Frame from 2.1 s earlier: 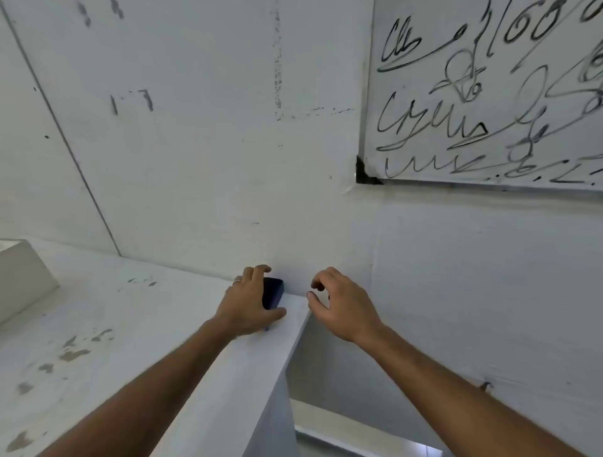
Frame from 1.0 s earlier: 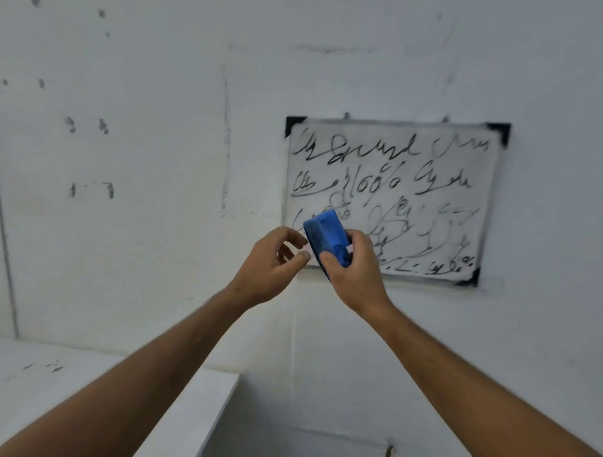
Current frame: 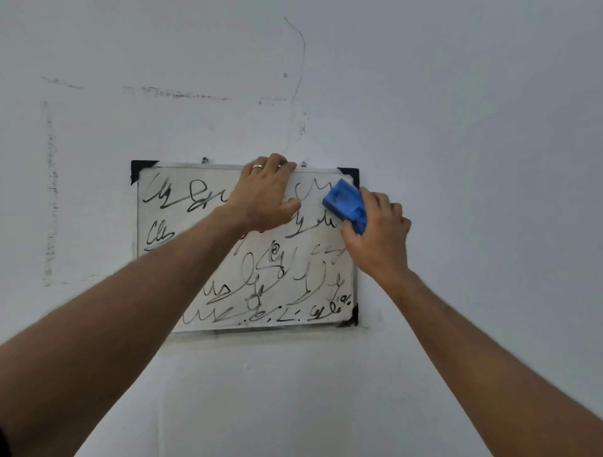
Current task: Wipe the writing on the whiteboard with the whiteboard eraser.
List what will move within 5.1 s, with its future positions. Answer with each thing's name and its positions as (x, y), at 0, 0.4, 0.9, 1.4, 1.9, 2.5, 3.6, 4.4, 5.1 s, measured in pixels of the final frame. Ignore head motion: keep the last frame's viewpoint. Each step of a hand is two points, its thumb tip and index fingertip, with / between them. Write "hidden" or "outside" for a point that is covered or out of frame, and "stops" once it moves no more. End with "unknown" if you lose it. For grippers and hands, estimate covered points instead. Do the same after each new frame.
blue whiteboard eraser: (349, 206) (347, 203) (354, 195) (348, 200) (327, 197) (328, 200) (333, 191) (320, 194) (336, 192)
left hand: (296, 200)/(290, 166) (290, 200)/(290, 166) (282, 201)/(288, 165) (278, 202)/(284, 164) (265, 205)/(267, 164) (266, 207)/(265, 165) (269, 211)/(267, 165) (305, 222)/(286, 196) (276, 201)/(265, 175)
right hand: (347, 219)/(362, 189) (350, 216)/(359, 183) (352, 210)/(363, 179) (345, 216)/(355, 184) (325, 216)/(333, 180) (324, 220)/(335, 187) (330, 212)/(335, 176) (322, 212)/(344, 167) (324, 209)/(323, 176)

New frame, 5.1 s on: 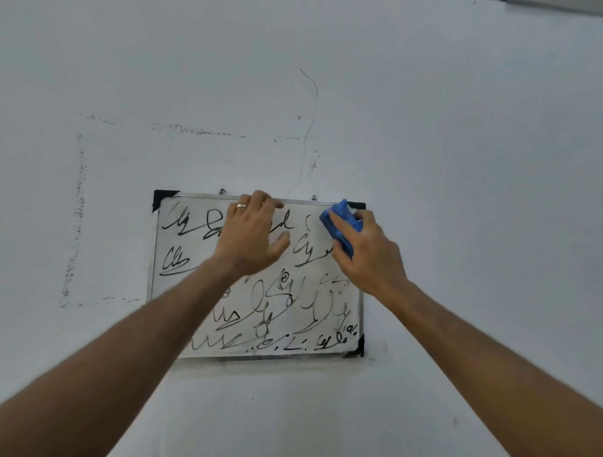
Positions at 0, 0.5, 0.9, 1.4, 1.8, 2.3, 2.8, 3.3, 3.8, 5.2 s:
blue whiteboard eraser: (345, 225) (319, 231) (323, 216) (313, 227) (306, 213) (300, 225) (273, 227) (285, 213) (268, 228) (229, 221)
left hand: (288, 232)/(278, 207) (274, 227)/(261, 196) (272, 231)/(261, 197) (257, 231)/(259, 195) (245, 231)/(247, 197) (231, 231)/(233, 197) (231, 232)/(233, 195) (227, 234)/(231, 194) (212, 237)/(216, 194) (180, 224)/(192, 193)
right hand: (333, 241)/(333, 210) (316, 250)/(309, 225) (321, 234)/(318, 211) (314, 245)/(304, 226) (303, 233)/(296, 210) (301, 244)/(292, 223) (273, 247)/(267, 225) (283, 233)/(277, 208) (270, 246)/(259, 226) (233, 242)/(223, 221)

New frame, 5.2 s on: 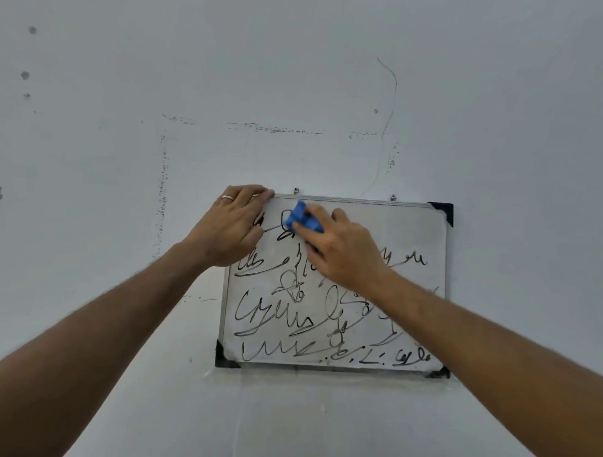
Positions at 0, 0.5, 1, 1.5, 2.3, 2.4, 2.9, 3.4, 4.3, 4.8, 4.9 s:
blue whiteboard eraser: (305, 221) (293, 205) (308, 218) (288, 233) (269, 211) (270, 231) (252, 214) (259, 206) (249, 217) (256, 257) (251, 253)
left hand: (257, 224)/(267, 192) (249, 227)/(256, 192) (229, 212)/(238, 183) (219, 194)/(239, 185) (215, 197)/(238, 185) (215, 200)/(240, 186) (216, 201)/(241, 187) (213, 201)/(240, 188) (204, 215)/(227, 200) (206, 235)/(232, 225) (206, 240)/(231, 227)
right hand: (310, 244)/(299, 221) (299, 227)/(287, 208) (313, 237)/(300, 217) (292, 255)/(276, 234) (277, 238)/(263, 216) (281, 255)/(262, 235) (264, 241)/(249, 221) (270, 231)/(254, 211) (258, 244)/(241, 219) (267, 277)/(248, 258) (258, 279)/(240, 257)

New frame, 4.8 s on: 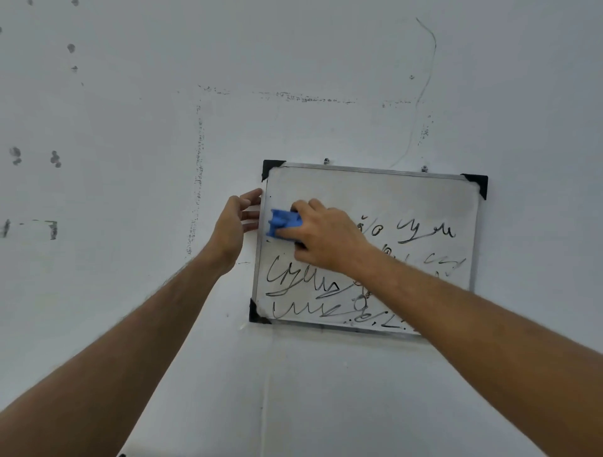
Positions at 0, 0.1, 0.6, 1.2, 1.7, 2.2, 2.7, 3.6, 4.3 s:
blue whiteboard eraser: (286, 224) (282, 221) (283, 232) (325, 217) (277, 243) (260, 266) (263, 295) (261, 299) (265, 308)
left hand: (241, 202)/(264, 193) (242, 207)/(263, 196) (241, 211)/(262, 199) (351, 242)/(323, 214) (286, 260)/(273, 223) (259, 279)/(264, 247) (250, 310)/(269, 276) (249, 309)/(269, 278) (246, 317)/(275, 289)
right hand: (297, 244)/(279, 225) (289, 245)/(272, 224) (291, 253)/(275, 231) (317, 274)/(334, 211) (471, 263)/(472, 253) (472, 277)/(472, 260) (466, 279)/(473, 261) stops

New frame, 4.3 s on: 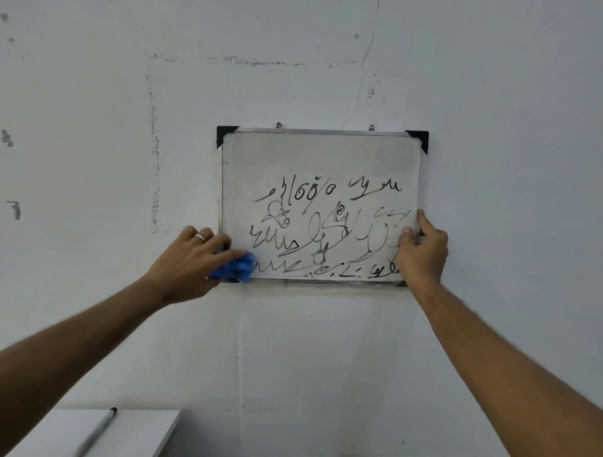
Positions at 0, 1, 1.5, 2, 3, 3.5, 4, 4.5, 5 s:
blue whiteboard eraser: (231, 268) (243, 267) (248, 249) (242, 230) (252, 214) (261, 215) (263, 206) (259, 196) (255, 197)
left hand: (214, 277)/(239, 250) (240, 284)/(250, 250) (241, 265)/(255, 233) (239, 246)/(245, 215) (244, 228)/(256, 195) (256, 230)/(267, 199) (260, 224)/(269, 189) (257, 214)/(261, 177) (251, 214)/(258, 179)
right hand: (409, 228)/(422, 212) (408, 227)/(422, 212) (407, 229)/(422, 212) (404, 229)/(422, 211) (418, 232)/(421, 203) (416, 231)/(421, 197) (412, 229)/(418, 190) (413, 230)/(417, 199) (416, 227)/(416, 202)

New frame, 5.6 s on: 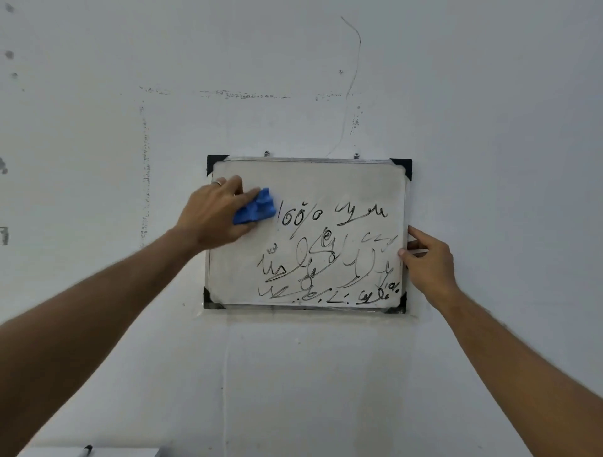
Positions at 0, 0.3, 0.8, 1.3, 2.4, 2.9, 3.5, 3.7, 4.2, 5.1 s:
blue whiteboard eraser: (253, 207) (262, 219) (250, 250) (247, 258) (264, 270) (263, 255) (270, 214) (265, 197) (283, 216) (304, 197)
left hand: (251, 224)/(255, 190) (260, 236)/(267, 203) (250, 265)/(256, 232) (243, 274)/(255, 240) (259, 287)/(273, 255) (257, 271)/(269, 239) (264, 230)/(269, 196) (257, 213)/(265, 180) (277, 229)/(288, 197) (300, 212)/(304, 181)

